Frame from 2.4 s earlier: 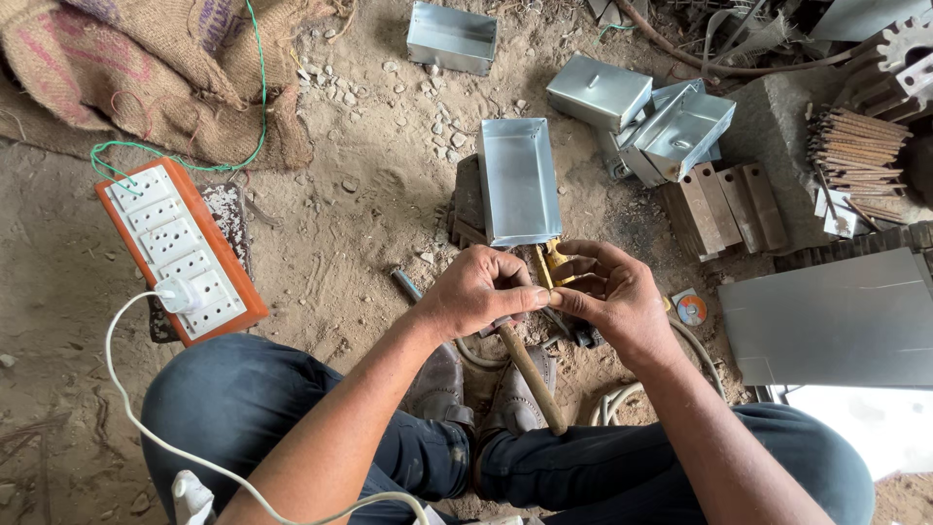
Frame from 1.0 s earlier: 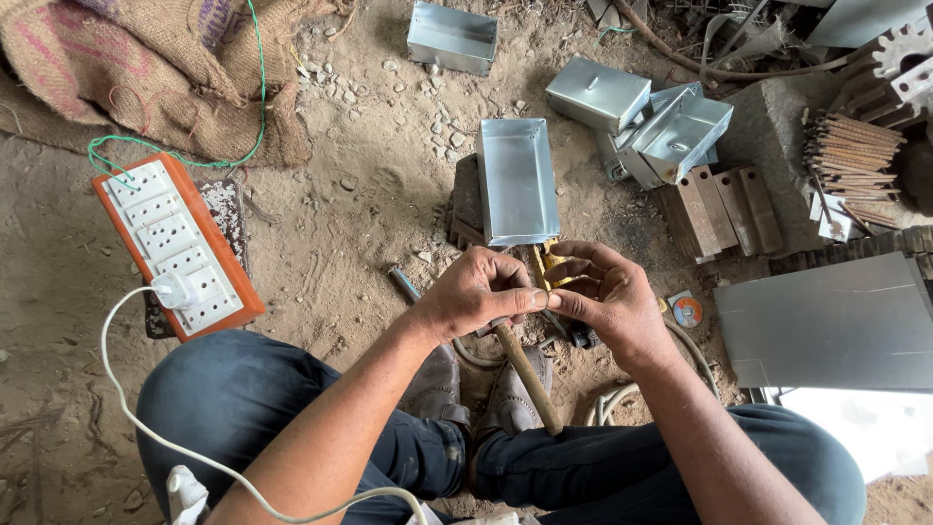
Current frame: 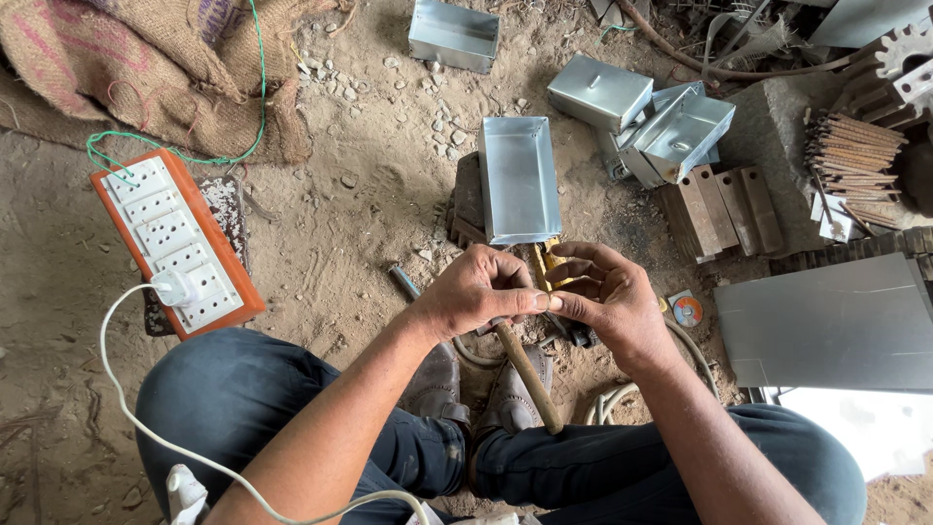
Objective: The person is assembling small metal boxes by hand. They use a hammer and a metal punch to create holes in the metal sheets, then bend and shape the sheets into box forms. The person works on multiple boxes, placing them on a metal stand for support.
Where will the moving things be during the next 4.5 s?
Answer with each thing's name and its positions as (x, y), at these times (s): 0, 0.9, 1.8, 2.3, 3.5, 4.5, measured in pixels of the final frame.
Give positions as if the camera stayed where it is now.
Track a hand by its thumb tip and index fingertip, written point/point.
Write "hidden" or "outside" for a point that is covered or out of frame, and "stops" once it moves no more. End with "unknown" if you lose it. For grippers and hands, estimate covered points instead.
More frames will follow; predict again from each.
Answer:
steel chisel punch: hidden hidden hidden (430, 321) (436, 311) (465, 301)
left hand: (544, 303)/(529, 312) (544, 307)/(527, 317) (529, 256)/(514, 266) (481, 203)/(477, 211) (434, 190)/(416, 198) (401, 156)/(408, 159)
right hand: (548, 300)/(557, 252) (547, 300)/(558, 253) (553, 274)/(568, 241) (537, 287)/(544, 269) (462, 309)/(447, 294) (498, 282)/(492, 289)

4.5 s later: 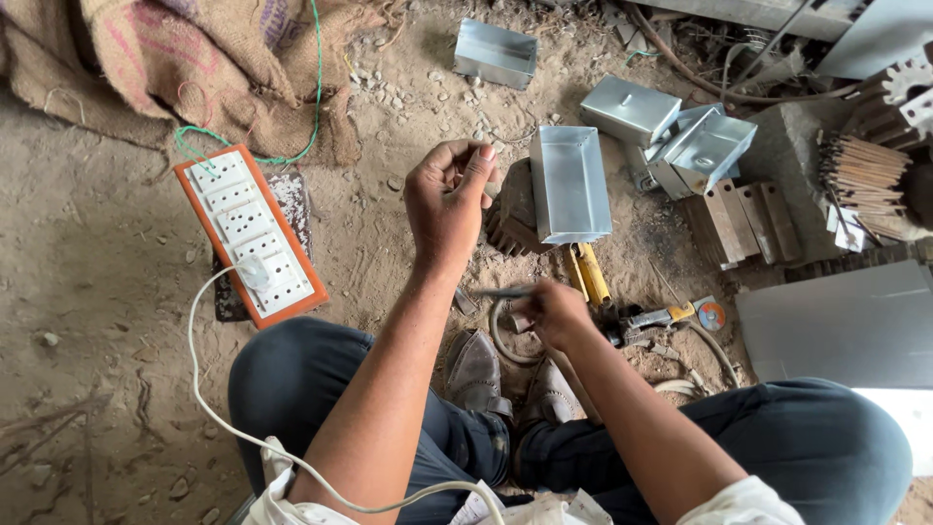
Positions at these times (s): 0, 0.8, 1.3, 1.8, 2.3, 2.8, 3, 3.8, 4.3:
steel chisel punch: (513, 293) (610, 233) (596, 260) (607, 262) (592, 268) (610, 277) (616, 279) (620, 282) (578, 256)
left hand: (489, 146)/(492, 151) (541, 228)/(544, 203) (564, 245)/(558, 222) (576, 266)/(578, 223) (572, 252)/(571, 220) (588, 281)/(588, 253) (593, 308)/(597, 264) (610, 316)/(605, 269) (525, 218)/(520, 204)
right hand: (537, 279)/(530, 286) (674, 234)/(657, 246) (604, 283)/(590, 288) (602, 285)/(574, 291) (583, 296)/(555, 299) (567, 311)/(583, 291) (570, 308)/(586, 289) (561, 313)/(580, 299) (578, 304)/(588, 274)

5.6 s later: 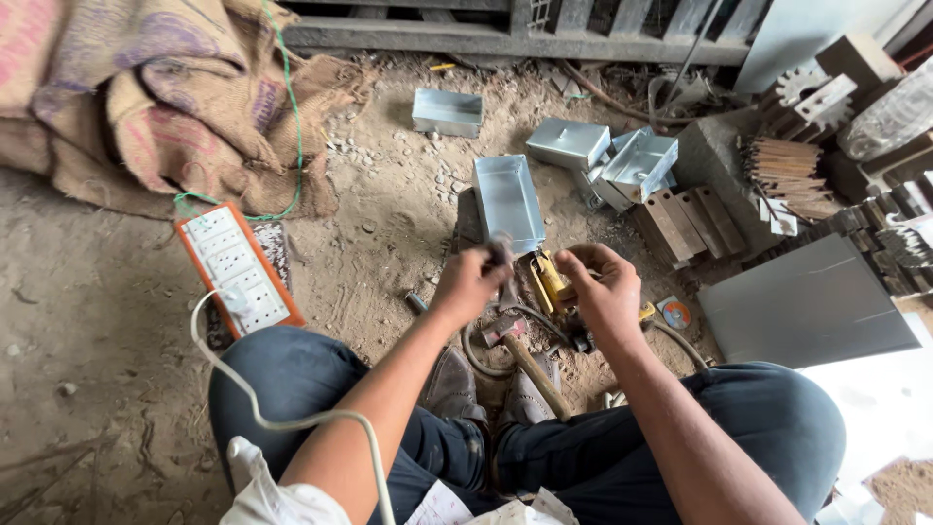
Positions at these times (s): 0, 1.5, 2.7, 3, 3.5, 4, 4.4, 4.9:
steel chisel punch: (503, 271) (509, 174) (468, 153) (464, 165) (459, 199) (452, 193) (500, 160) (509, 191)
wooden-handled hammer: (532, 369) (529, 345) (581, 271) (578, 273) (582, 272) (547, 324) (517, 368) (517, 368)
left hand: (508, 270)/(505, 273) (514, 188)/(506, 184) (472, 161)/(462, 155) (466, 178)/(455, 176) (454, 218)/(450, 219) (459, 200)/(449, 215) (508, 155)/(507, 151) (519, 198)/(513, 186)
right hand: (560, 258)/(560, 259) (523, 360)/(529, 367) (564, 282)/(562, 291) (562, 284)/(563, 293) (564, 284)/(564, 290) (528, 336)/(532, 349) (499, 378)/(506, 392) (497, 379)/(510, 390)

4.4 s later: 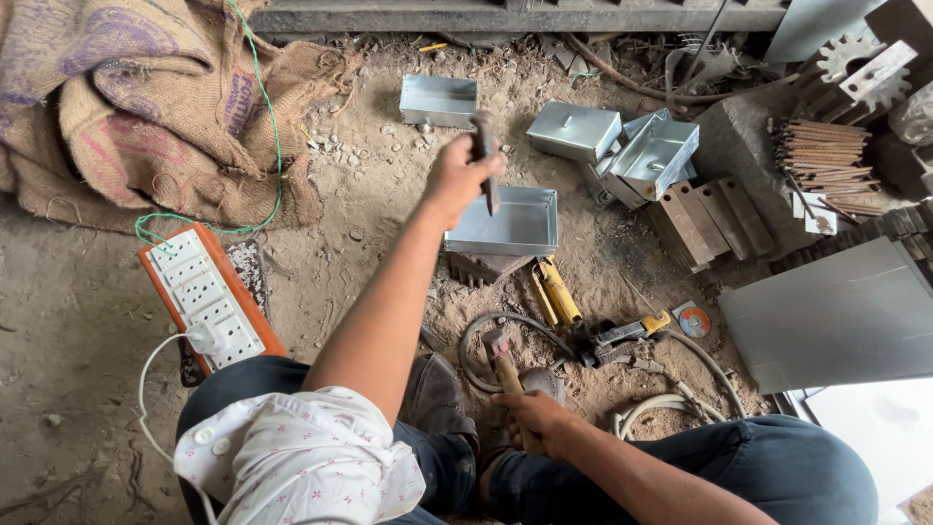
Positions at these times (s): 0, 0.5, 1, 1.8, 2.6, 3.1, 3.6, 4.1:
steel chisel punch: (487, 162) (501, 194) (505, 200) stops
left hand: (496, 156)/(495, 151) (512, 202)/(505, 188) (514, 210)/(508, 188) (509, 214)/(506, 194) (509, 215)/(506, 199) stops

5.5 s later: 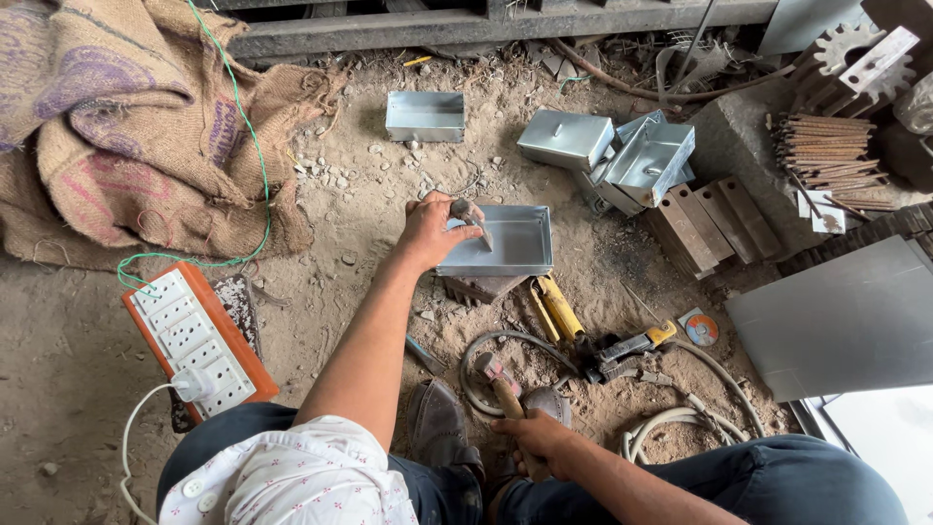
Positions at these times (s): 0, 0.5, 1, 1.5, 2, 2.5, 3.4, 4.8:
steel chisel punch: (474, 223) (482, 223) (497, 222) stops
left hand: (481, 236)/(478, 220) (490, 236)/(485, 222) (505, 240)/(488, 219) stops

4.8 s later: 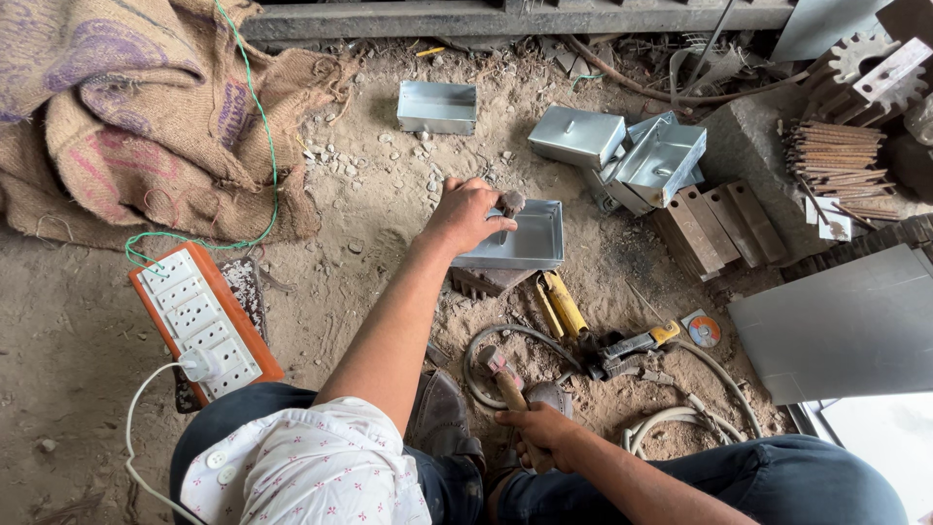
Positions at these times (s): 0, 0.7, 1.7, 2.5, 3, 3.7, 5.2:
open rectangular sheet-metal box: (507, 235) (507, 235) (507, 235) (497, 235) (493, 244) (489, 243) (504, 233)
steel chisel punch: (507, 216) (505, 215) (499, 206) (440, 200) (488, 180) (455, 208) (503, 177)
wooden-handled hammer: (516, 403) (543, 400) (619, 243) (632, 336) (627, 336) (616, 334) (613, 342)
left hand: (514, 233)/(501, 209) (513, 231)/(499, 210) (507, 216)/(491, 206) (440, 227)/(435, 216) (472, 188)/(473, 189) (461, 226)/(450, 217) (517, 176)/(512, 168)
right hand: (497, 414)/(511, 424) (537, 385)/(537, 403) (645, 297)/(604, 291) (624, 333)/(618, 344) (622, 335)/(614, 347) (613, 336)/(604, 347) (607, 345)/(603, 358)

